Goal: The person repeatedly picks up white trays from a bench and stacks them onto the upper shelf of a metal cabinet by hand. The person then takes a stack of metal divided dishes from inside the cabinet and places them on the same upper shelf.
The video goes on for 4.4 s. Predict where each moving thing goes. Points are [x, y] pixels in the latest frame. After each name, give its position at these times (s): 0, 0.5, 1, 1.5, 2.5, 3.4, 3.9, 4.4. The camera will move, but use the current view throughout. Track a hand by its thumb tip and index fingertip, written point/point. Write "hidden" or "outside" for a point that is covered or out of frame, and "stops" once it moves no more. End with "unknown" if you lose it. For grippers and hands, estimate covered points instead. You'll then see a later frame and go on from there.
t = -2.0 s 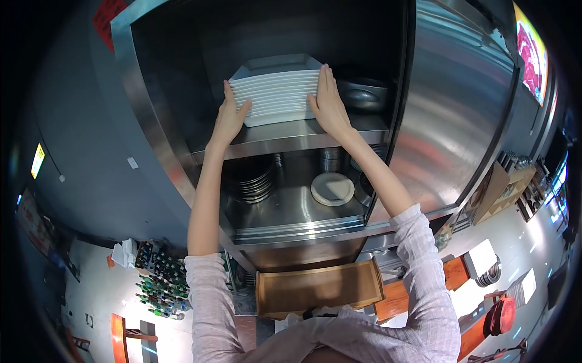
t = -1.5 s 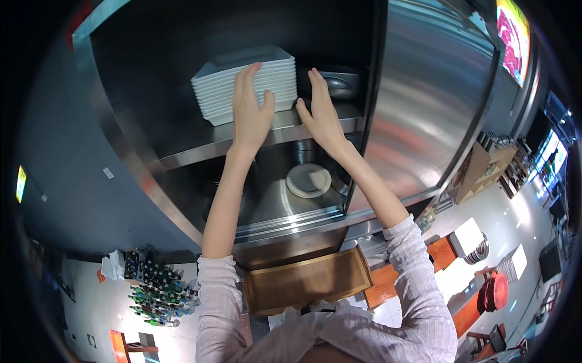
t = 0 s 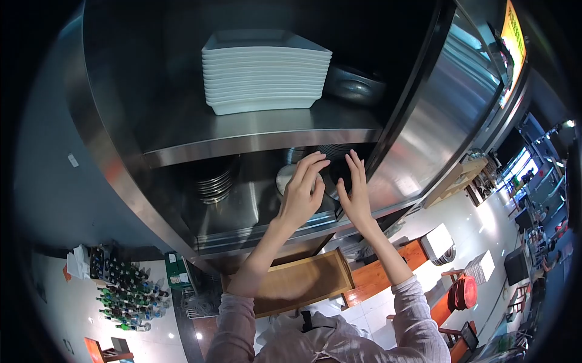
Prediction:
left hand: [319, 179]/[327, 162] [324, 175]/[331, 158] [391, 195]/[405, 178] [467, 236]/[477, 226] [478, 238]/[483, 232] [462, 234]/[463, 229] [437, 242]/[433, 239] [426, 249]/[423, 249]

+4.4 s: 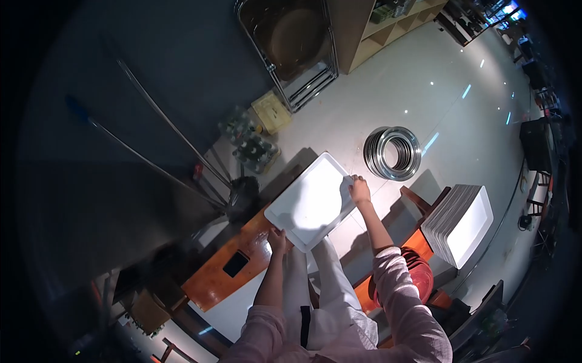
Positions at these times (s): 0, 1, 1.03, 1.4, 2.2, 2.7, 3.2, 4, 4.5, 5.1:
white rectangular tray: [312, 201] [311, 203] [311, 203] [311, 203] [311, 205] [308, 216] [285, 245] [195, 356] outside outside
left hand: [285, 229]/[278, 229] [287, 232]/[281, 229] [287, 232]/[282, 229] [289, 233]/[284, 231] [287, 231]/[283, 232] [267, 240]/[269, 240] [235, 277]/[236, 275] outside outside outside
right hand: [350, 188]/[353, 179] [355, 184]/[354, 177] [355, 184]/[354, 176] [355, 184]/[354, 180] [352, 183]/[355, 181] [357, 201]/[360, 199] [352, 220]/[357, 211] [207, 334]/[206, 326] outside/[161, 357] [131, 355]/[128, 350]

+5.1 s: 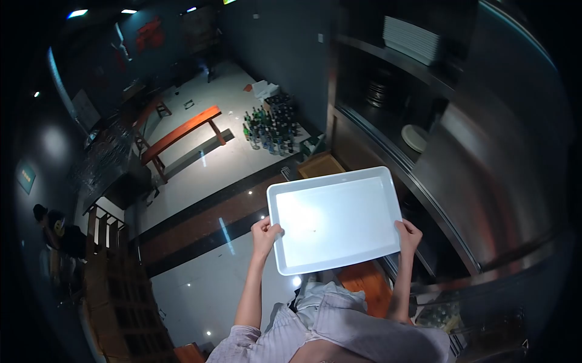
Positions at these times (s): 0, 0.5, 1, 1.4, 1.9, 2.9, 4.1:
white rectangular tray: [335, 221] [335, 146] [352, 85] [370, 52] [389, 43] [387, 19] [405, 15]
left hand: [278, 229]/[281, 226] [285, 157]/[288, 155] [304, 101]/[307, 102] [332, 71]/[338, 75] [357, 47]/[363, 53] [374, 25]/[376, 30] [380, 15]/[382, 4]
right hand: [398, 224]/[400, 220] [395, 151]/[398, 150] [409, 72]/[414, 75] [412, 19]/[420, 22] [428, 20]/[437, 22] [402, 39]/[391, 24] [421, 25]/[425, 15]

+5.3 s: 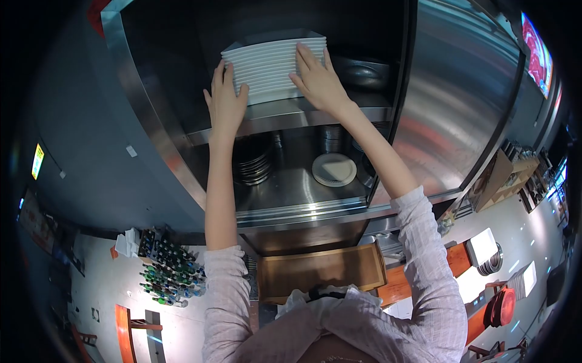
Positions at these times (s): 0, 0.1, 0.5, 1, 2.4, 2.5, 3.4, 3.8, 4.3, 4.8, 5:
left hand: [241, 83]/[228, 63] [249, 93]/[235, 71] [298, 139]/[292, 110] [384, 185]/[392, 159] [514, 247]/[519, 238] [516, 246]/[521, 236] [509, 239]/[509, 232] [502, 234]/[499, 231] [482, 243]/[478, 241] [467, 258]/[463, 255] [469, 256]/[465, 254]
right hand: [290, 75]/[298, 47] [291, 86]/[298, 59] [313, 159]/[318, 130] [383, 202]/[390, 173] [518, 252]/[525, 244] [520, 249]/[527, 242] [520, 235]/[521, 229] [511, 230]/[512, 226] [501, 235]/[502, 231] [492, 244]/[495, 238] [491, 247]/[492, 244]

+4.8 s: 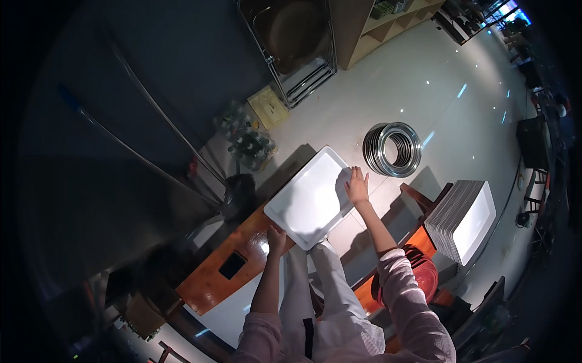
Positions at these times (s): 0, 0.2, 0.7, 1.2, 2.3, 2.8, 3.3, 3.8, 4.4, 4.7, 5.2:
white rectangular tray: [311, 197] [312, 197] [311, 197] [313, 197] [285, 263] [211, 351] outside outside outside outside hidden
left hand: [285, 231]/[276, 226] [287, 227]/[279, 224] [286, 227]/[278, 230] [286, 226]/[279, 226] [233, 292]/[235, 287] outside/[208, 362] outside outside outside outside unknown
right hand: [346, 183]/[354, 166] [353, 182]/[355, 172] [353, 175]/[354, 174] [353, 176]/[354, 175] [346, 216]/[350, 205] [221, 318]/[231, 309] outside/[162, 362] outside outside/[109, 360] outside/[92, 360] unknown

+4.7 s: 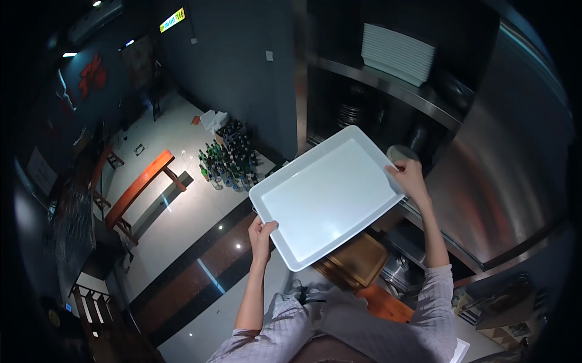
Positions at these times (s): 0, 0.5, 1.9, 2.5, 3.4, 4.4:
white rectangular tray: [327, 197] [326, 110] [379, 43] [385, 24] [391, 17] [395, 19]
left hand: [274, 222]/[276, 215] [282, 140]/[284, 137] [364, 56]/[365, 66] [376, 36]/[377, 48] [375, 38]/[365, 17] [382, 40]/[374, 17]
right hand: [389, 169]/[391, 165] [395, 72]/[400, 72] [400, 14]/[402, 11] [402, 55]/[401, 45] [418, 27]/[419, 23] [416, 32]/[416, 22]

